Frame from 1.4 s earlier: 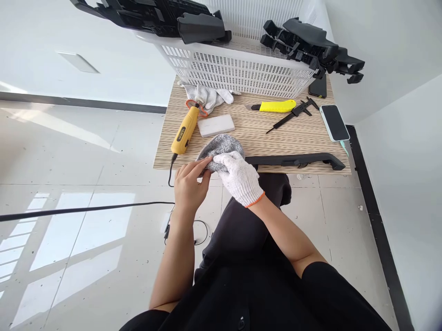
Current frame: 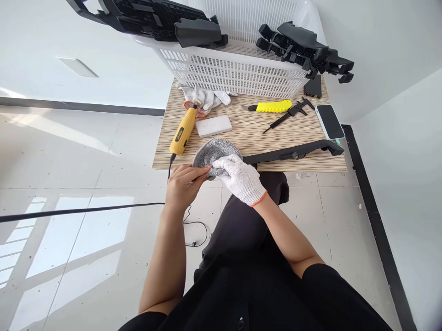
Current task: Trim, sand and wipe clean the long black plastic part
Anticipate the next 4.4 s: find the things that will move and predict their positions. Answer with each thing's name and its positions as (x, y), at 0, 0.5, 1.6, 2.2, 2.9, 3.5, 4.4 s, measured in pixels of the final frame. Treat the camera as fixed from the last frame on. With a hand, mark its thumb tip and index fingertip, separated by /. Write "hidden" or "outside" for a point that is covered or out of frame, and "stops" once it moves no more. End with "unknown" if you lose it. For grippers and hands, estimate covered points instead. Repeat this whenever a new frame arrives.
left hand: (207, 172)/(211, 169) (209, 175)/(209, 162) (209, 165)/(208, 158) (208, 166)/(201, 161) (207, 167)/(209, 159) (202, 173)/(211, 168) (219, 170)/(211, 157)
right hand: (220, 174)/(213, 164) (220, 169)/(213, 160) (214, 159)/(211, 152) (214, 162)/(210, 154) (214, 165)/(209, 154) (226, 165)/(226, 156) (225, 163)/(228, 151)

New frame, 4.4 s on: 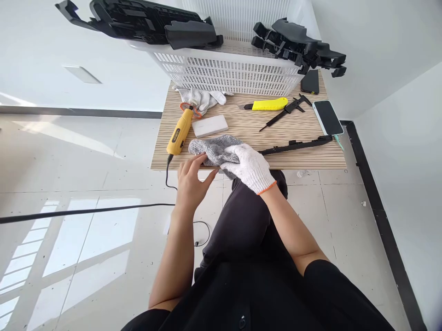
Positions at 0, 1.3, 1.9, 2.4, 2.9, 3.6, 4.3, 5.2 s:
long black plastic part: (264, 152) (260, 155) (257, 157) (262, 162) (262, 155) (274, 151) (261, 155) (246, 155)
grey wiping cloth: (215, 151) (234, 152) (279, 150) (293, 145) (316, 139) (217, 170) (325, 141) (258, 151)
left hand: (216, 169)/(207, 156) (203, 166)/(206, 162) (203, 167)/(209, 163) (202, 166)/(206, 164) (204, 167)/(207, 164) (210, 169)/(210, 170) (208, 168)/(214, 165) (201, 160)/(198, 176)
right hand: (222, 162)/(225, 150) (251, 159)/(249, 143) (295, 152)/(297, 136) unknown

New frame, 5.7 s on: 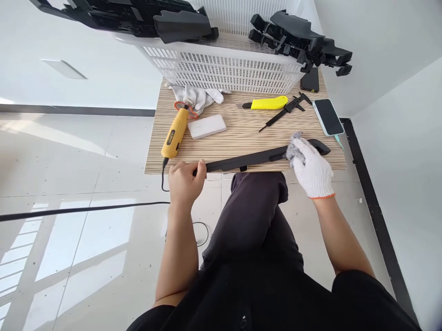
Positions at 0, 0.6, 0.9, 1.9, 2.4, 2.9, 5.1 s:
long black plastic part: (257, 158) (256, 159) (256, 159) (258, 167) (258, 167) (258, 166) (253, 167)
grey wiping cloth: (296, 149) (289, 152) (282, 153) (285, 160) (273, 159) (321, 158) (374, 82)
left hand: (202, 162)/(202, 181) (199, 163)/(199, 181) (200, 163)/(198, 180) (201, 167)/(196, 183) (200, 166)/(196, 182) (201, 166)/(197, 183) (224, 175)/(203, 184)
right hand: (298, 158)/(295, 139) (281, 168)/(282, 145) (270, 170)/(273, 149) (287, 171)/(282, 151) (278, 172)/(269, 153) (320, 158)/(324, 144) (291, 143)/(295, 130)

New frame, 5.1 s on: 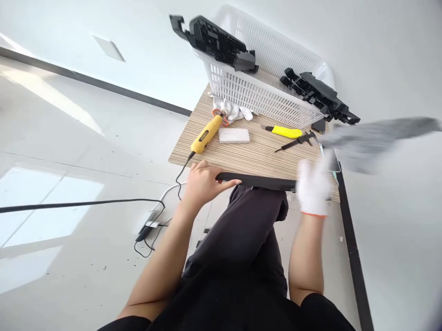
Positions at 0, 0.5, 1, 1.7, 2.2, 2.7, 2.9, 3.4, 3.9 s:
long black plastic part: (266, 182) (270, 185) (251, 171) (253, 117) (242, 120) outside outside (427, 187) (428, 178)
grey wiping cloth: (369, 143) (290, 137) stops
left hand: (238, 182)/(217, 186) (237, 182)/(216, 187) (227, 185)/(234, 164) (268, 157)/(264, 157) (281, 164)/(281, 162) (347, 179)/(345, 162) (334, 171)/(329, 156) (339, 176)/(330, 150) (334, 178)/(334, 169)
right hand: (306, 170)/(308, 160) (271, 190)/(280, 174) (286, 194)/(287, 192) (281, 155)/(283, 148) (274, 183)/(275, 171) (345, 202)/(340, 203) (335, 204)/(331, 207) (332, 193)/(326, 196) (329, 192)/(321, 195)

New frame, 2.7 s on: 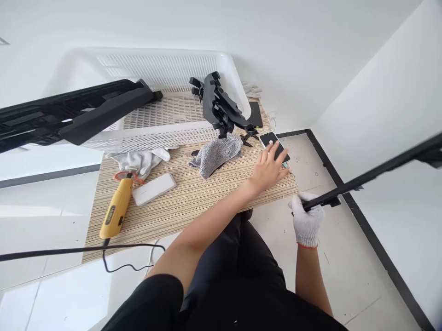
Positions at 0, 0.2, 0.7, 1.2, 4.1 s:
long black plastic part: (383, 168) (378, 130) (362, 146) (359, 136) (238, 149)
left hand: (290, 171)/(285, 151) (282, 161)/(274, 146) (287, 165)/(270, 141) (284, 169)/(283, 158) (255, 197)/(255, 197)
right hand: (294, 197)/(293, 198) (288, 202)/(287, 204) (285, 189)/(282, 192) (282, 188)/(279, 193) unknown

